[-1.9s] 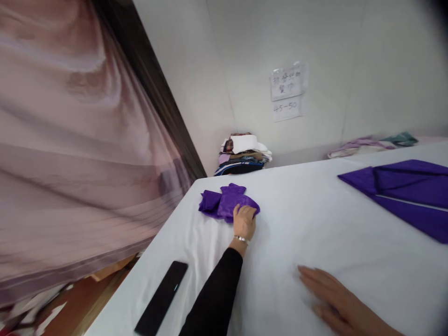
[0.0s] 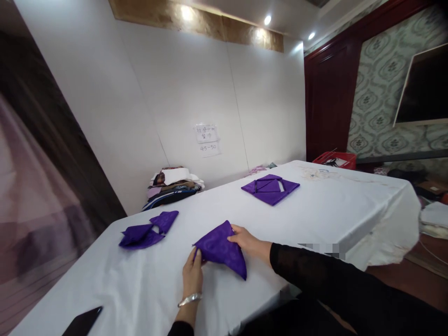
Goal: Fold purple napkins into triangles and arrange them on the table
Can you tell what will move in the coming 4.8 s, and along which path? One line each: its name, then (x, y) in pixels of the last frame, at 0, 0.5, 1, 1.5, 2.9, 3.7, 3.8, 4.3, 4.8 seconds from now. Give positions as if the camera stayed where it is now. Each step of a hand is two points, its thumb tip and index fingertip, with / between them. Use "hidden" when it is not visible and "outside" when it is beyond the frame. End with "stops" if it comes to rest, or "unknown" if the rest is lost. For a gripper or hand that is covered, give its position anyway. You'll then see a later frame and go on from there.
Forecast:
purple cloth napkin: (222, 247) (225, 243) (224, 244) (229, 238) (230, 236) (223, 238) (225, 238) (230, 242) (231, 240)
left hand: (198, 249)/(199, 244) (206, 247)/(206, 241) (204, 246)/(203, 242) (196, 248)/(195, 244) (210, 238)/(214, 242) (157, 267)/(156, 265) (156, 270)/(151, 265) (168, 267)/(165, 262) (165, 268)/(168, 266)
right hand: (227, 240)/(223, 231) (231, 237)/(232, 222) (232, 232)/(229, 232) (244, 219)/(243, 218) (239, 224)/(237, 222) (251, 215)/(252, 211) (253, 215)/(254, 211) (255, 215)/(256, 213) (256, 213)/(257, 213)

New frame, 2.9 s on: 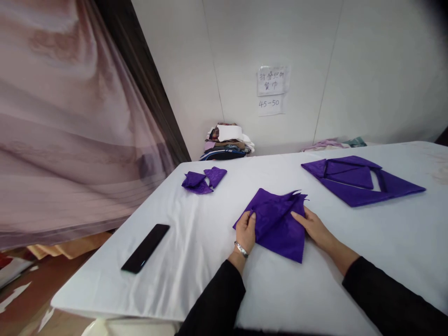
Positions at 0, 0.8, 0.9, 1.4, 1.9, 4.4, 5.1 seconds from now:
purple cloth napkin: (278, 222) (267, 216) (269, 217) (273, 222) (275, 221) (283, 154) (278, 249)
left hand: (255, 214)/(258, 219) (203, 214)/(203, 212) (203, 217)/(200, 210) (212, 218)/(210, 212) (210, 219)/(212, 217) (178, 152)/(180, 145) (206, 277)/(217, 264)
right hand: (294, 213)/(289, 208) (311, 206)/(312, 199) (313, 206)/(315, 200) (313, 205)/(315, 202) (316, 202)/(316, 202) (398, 133)/(392, 140) (377, 266)/(373, 267)

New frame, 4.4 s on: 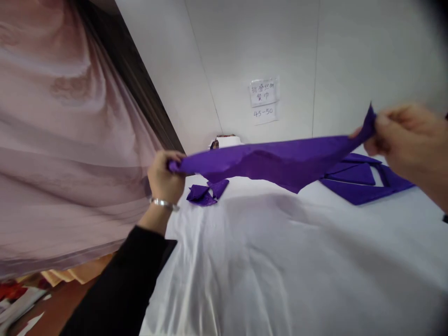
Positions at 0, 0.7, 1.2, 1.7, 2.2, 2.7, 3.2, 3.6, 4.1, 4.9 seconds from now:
purple cloth napkin: (273, 162) (284, 255) (277, 226) (270, 218) (268, 216) (271, 216) (273, 217) (272, 216) (264, 214) (264, 214)
left hand: (180, 169)/(182, 163) (216, 290)/(226, 275) (218, 233)/(217, 225) (220, 210)/(217, 204) (221, 211)/(217, 204) (217, 210)/(215, 204) unknown
right hand: (375, 133)/(372, 139) (386, 265)/(383, 266) (333, 194)/(333, 196) (306, 185)/(305, 187) (303, 188)/(305, 189) (303, 189)/(305, 189) (303, 190)/(305, 190) (303, 188)/(305, 185) (253, 243)/(248, 224) (313, 195)/(313, 190)

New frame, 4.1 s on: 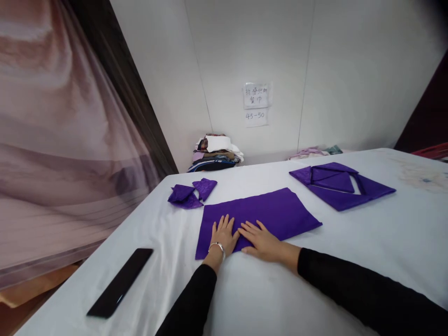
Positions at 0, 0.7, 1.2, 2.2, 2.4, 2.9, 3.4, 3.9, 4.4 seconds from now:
left hand: (239, 230)/(234, 218) (254, 245)/(251, 229) (255, 249)/(254, 232) (207, 230)/(202, 226) (207, 231)/(203, 227) (200, 238)/(199, 232) (199, 237)/(198, 231) (198, 239)/(196, 233) (232, 233)/(224, 222)
right hand: (242, 251)/(237, 230) (301, 201)/(300, 195) unknown

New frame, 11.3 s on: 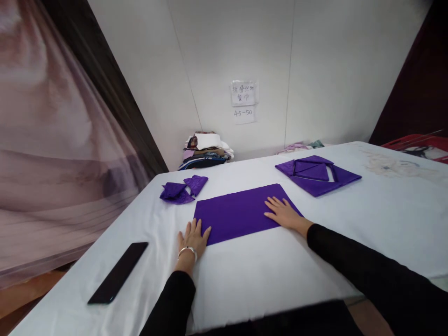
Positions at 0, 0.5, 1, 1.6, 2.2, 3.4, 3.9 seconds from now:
left hand: (208, 229)/(201, 220) (209, 229)/(200, 221) (236, 225)/(227, 216) unknown
right hand: (266, 215)/(265, 202) (287, 213)/(285, 203) (252, 231)/(248, 216) (255, 222)/(254, 209) (269, 196)/(269, 189) (268, 197)/(269, 190) (260, 210)/(257, 203)

